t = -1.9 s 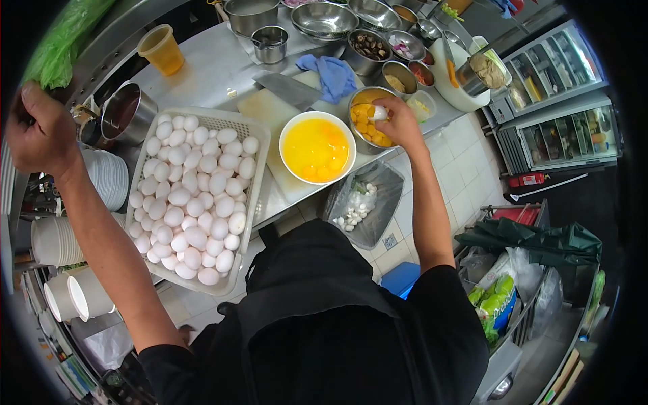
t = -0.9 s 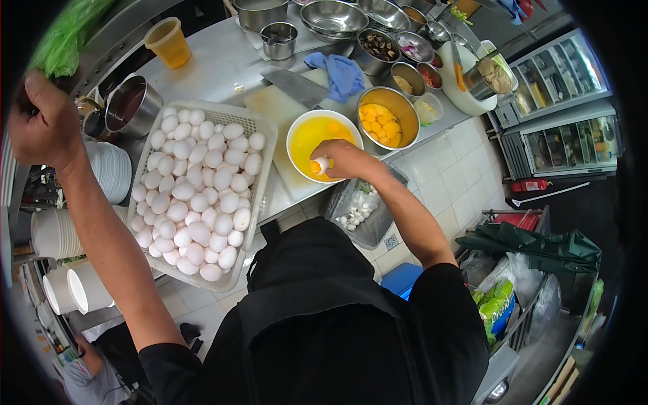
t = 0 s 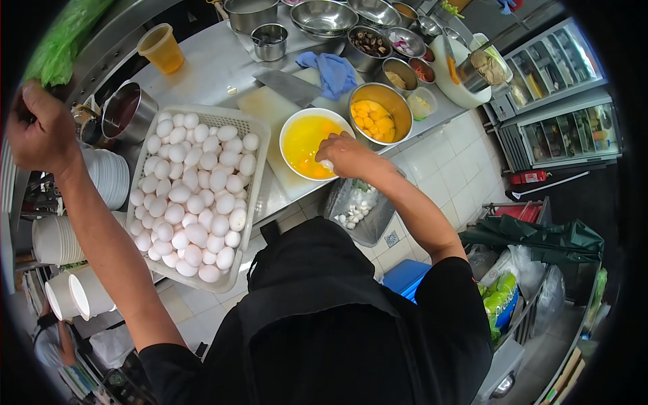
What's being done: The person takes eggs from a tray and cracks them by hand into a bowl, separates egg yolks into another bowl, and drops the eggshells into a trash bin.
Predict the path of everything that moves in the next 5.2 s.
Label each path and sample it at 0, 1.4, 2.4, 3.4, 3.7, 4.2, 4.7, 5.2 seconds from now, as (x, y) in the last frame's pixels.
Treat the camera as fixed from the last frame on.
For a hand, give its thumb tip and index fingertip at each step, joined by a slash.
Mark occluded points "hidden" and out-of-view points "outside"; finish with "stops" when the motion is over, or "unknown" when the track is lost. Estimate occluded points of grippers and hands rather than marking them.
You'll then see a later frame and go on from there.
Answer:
white eggshell half: (326, 165) (384, 101) (328, 160) (381, 112) (310, 147) (298, 152) (319, 127) (383, 125)
right hand: (338, 159)/(320, 157) (388, 112)/(386, 92) (339, 161)/(324, 151) (384, 117)/(379, 101) (318, 151)/(307, 137) (306, 154)/(295, 140) (327, 138)/(325, 118) (387, 127)/(380, 112)

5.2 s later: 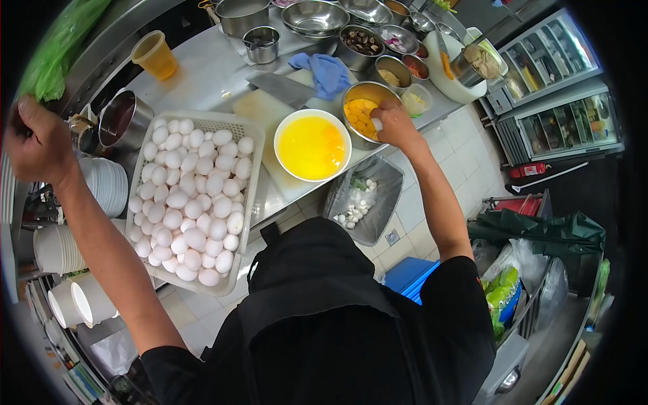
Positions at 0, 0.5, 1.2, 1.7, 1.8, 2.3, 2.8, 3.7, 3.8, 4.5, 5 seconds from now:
white eggshell half: (377, 124) (353, 133) (317, 149) (323, 139) (325, 133) (381, 111) (358, 125) (317, 150) (314, 150) (349, 113) hidden
right hand: (381, 126)/(374, 110) (339, 138)/(333, 134) (329, 154)/(319, 137) (337, 145)/(326, 126) (337, 141)/(328, 121) (382, 117)/(377, 99) (340, 139)/(335, 133) (325, 152)/(319, 137) (324, 155)/(319, 139) (356, 128)/(355, 107) (371, 117)/(358, 105)

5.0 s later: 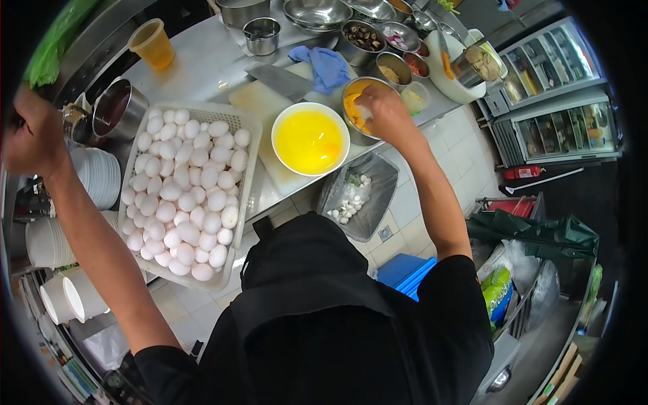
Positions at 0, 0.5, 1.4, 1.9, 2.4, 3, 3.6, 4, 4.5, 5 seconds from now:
white eggshell half: hidden hidden (339, 123) (376, 117) (288, 90) (283, 100) stops
white egg: hidden hidden hidden hidden hidden (216, 156) (268, 134) (317, 154) (324, 140) (352, 156)
white egg: hidden hidden hidden hidden hidden (203, 178) (249, 143) (293, 135) (301, 136) (334, 129)
right hand: (371, 113)/(359, 100) (334, 140)/(326, 139) (351, 135)/(346, 113) (378, 120)/(373, 102) (291, 96)/(291, 79) (226, 161)/(213, 145) (268, 144)/(275, 116) (307, 132)/(303, 130) (318, 136)/(320, 126) (351, 137)/(347, 131)

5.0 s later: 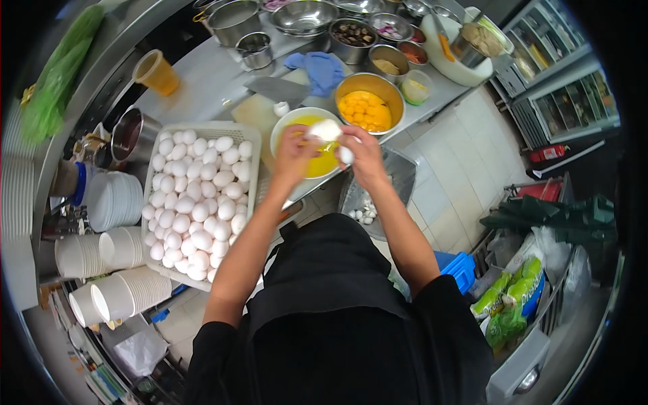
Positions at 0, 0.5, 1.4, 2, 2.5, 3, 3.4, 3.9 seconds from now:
white egg: (345, 155) (413, 185) (320, 148) (320, 142) (335, 145) (412, 196) (382, 167) (268, 139)
white egg: hidden hidden (290, 137) (299, 140) (314, 131) hidden hidden hidden
left hand: (316, 137)/(308, 125) (210, 175)/(203, 161) (291, 146)/(287, 125) (302, 146)/(299, 132) (306, 132)/(295, 123) (208, 148)/(204, 136) (185, 169)/(170, 158) (263, 152)/(260, 133)
right hand: (340, 136)/(338, 130) (413, 174)/(414, 165) (308, 134)/(308, 124) (308, 145)/(310, 132) (316, 145)/(322, 121) (396, 187)/(417, 175) (364, 161)/(373, 148) (270, 150)/(267, 124)

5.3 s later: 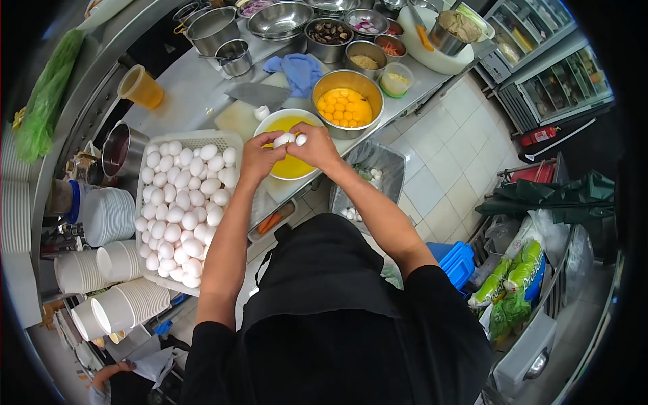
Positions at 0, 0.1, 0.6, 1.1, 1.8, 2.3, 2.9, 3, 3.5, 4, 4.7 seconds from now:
white egg: (301, 140) (303, 140) (317, 152) (397, 167) (260, 132) (298, 136) (311, 148) (318, 152) (383, 160) (252, 133) (296, 152)
white egg: (283, 140) (282, 139) (297, 130) hidden hidden hidden hidden hidden hidden hidden hidden
white egg: hidden hidden hidden hidden (243, 145) (278, 138) (292, 125) (301, 127) hidden hidden hidden
white egg: hidden hidden hidden hidden hidden hidden hidden hidden (154, 156) (246, 144) (281, 138)
left hand: (284, 145)/(282, 132) (283, 146)/(282, 132) (281, 133)/(278, 127) (196, 171)/(190, 162) (245, 157)/(241, 134) (279, 142)/(276, 129) (278, 135)/(270, 119) (299, 141)/(290, 122) (160, 160)/(150, 150) (248, 145)/(245, 129) (279, 141)/(274, 133)
right hand: (291, 143)/(293, 131) (294, 140)/(293, 128) (307, 134)/(308, 125) (379, 157)/(387, 156) (256, 144)/(255, 116) (283, 141)/(285, 133) (302, 131)/(302, 123) (312, 130)/(310, 124) (372, 156)/(377, 144) (261, 141)/(254, 116) (281, 140)/(283, 135)

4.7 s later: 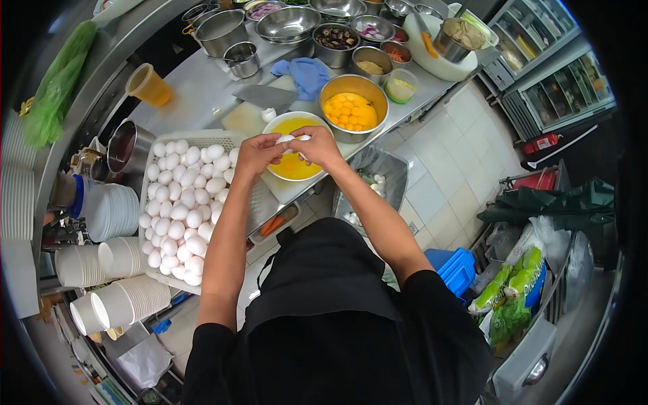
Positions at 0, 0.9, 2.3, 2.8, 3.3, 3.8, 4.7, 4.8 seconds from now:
white egg: (303, 154) (309, 121) (271, 137) (307, 149) (307, 133) (317, 133) (336, 144) (301, 128)
white egg: (288, 140) (284, 109) hidden hidden hidden hidden hidden hidden
white egg: hidden hidden (259, 150) (285, 139) (289, 133) (303, 126) hidden hidden
left hand: (286, 143)/(281, 135) (277, 120)/(277, 101) (269, 156)/(262, 137) (288, 139)/(283, 129) (290, 138)/(288, 125) (276, 126)/(271, 117) (226, 158)/(215, 145) (236, 154)/(225, 138)
right hand: (288, 141)/(290, 137) (301, 114)/(296, 100) (273, 146)/(270, 121) (291, 138)/(294, 135) (291, 134)/(297, 127) (306, 130)/(309, 116) (329, 150)/(335, 124) (293, 141)/(306, 109)

